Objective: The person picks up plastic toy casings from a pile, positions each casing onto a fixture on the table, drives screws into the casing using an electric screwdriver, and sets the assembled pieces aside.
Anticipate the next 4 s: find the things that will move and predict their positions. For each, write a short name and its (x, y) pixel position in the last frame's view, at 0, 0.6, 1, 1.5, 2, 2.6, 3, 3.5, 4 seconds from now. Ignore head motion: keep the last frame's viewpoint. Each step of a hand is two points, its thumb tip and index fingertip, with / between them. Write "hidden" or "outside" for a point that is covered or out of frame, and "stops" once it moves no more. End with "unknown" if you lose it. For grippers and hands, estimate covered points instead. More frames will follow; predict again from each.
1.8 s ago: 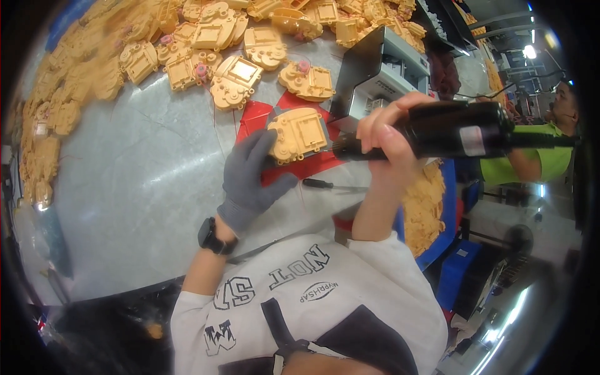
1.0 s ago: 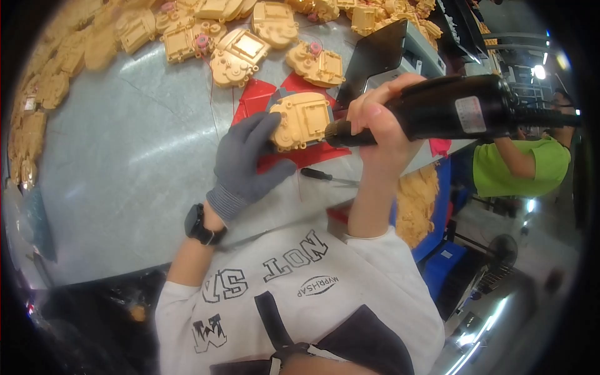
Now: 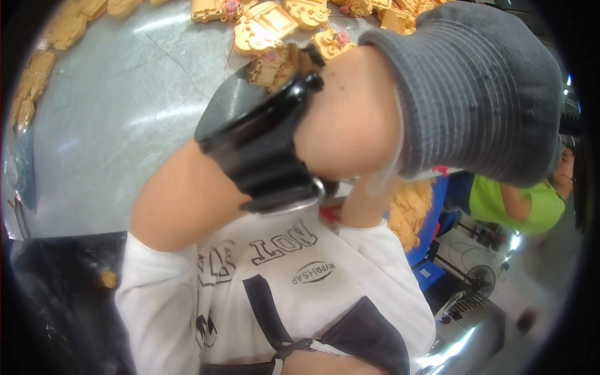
black electric screwdriver: (463, 144) (477, 168) (481, 133) (449, 157) (430, 95) (438, 74) (405, 59) (486, 130) (449, 72)
left hand: (509, 189)/(507, 138) (412, 87)/(416, 14) (215, 85)/(217, 55) (250, 109)/(236, 68) (438, 126)/(420, 6) (488, 101)/(480, 89) (453, 109)/(436, 9) (148, 81)/(164, 50) (197, 95)/(189, 63)
right hand: (329, 101)/(367, 59) (477, 153)/(497, 132) (461, 114)/(477, 107) (374, 129)/(414, 87) (335, 94)/(362, 70) (303, 100)/(332, 65) (304, 105)/(342, 66) (461, 102)/(474, 101) (382, 46)/(416, 29)

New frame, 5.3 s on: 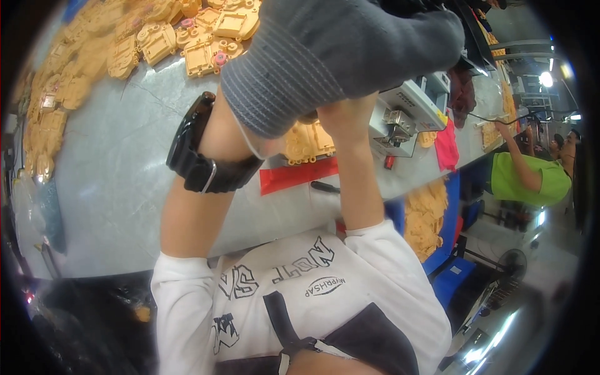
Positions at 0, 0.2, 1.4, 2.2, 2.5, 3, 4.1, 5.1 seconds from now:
black electric screwdriver: (408, 7) (418, 10) (429, 188) (434, 206) (435, 211) (463, 190) (449, 160) (434, 133)
yellow plastic toy casing: (307, 141) (307, 141) (136, 319) hidden hidden hidden hidden hidden
yellow plastic toy casing: hidden hidden hidden (221, 137) (305, 133) (322, 130) (311, 135) (310, 137)
left hand: (401, 56)/(390, 7) (410, 65)/(398, 18) (126, 287)/(115, 293) (225, 154)/(208, 135) (304, 149)/(302, 120) (324, 156)/(332, 117) (305, 179)/(294, 123) unknown
right hand: (291, 73)/(317, 62) (295, 73)/(321, 55) (437, 177)/(442, 164) (424, 196)/(437, 181) (424, 200)/(436, 188) (453, 176)/(467, 164) (405, 147)/(434, 117) (386, 124)/(407, 97)

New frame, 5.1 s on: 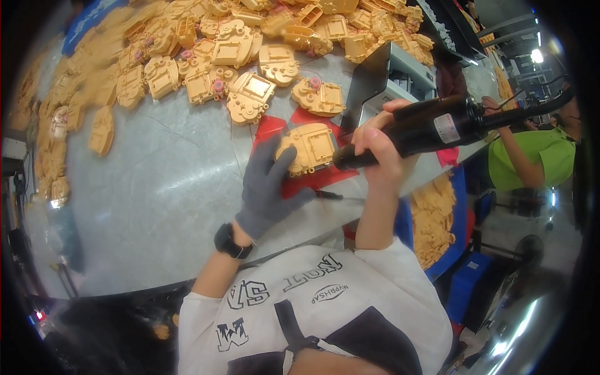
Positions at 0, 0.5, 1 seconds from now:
black electric screwdriver: (415, 131) (404, 133) (396, 124)
right hand: (369, 130)/(386, 102) (352, 133)/(375, 108) (346, 126)/(368, 101)

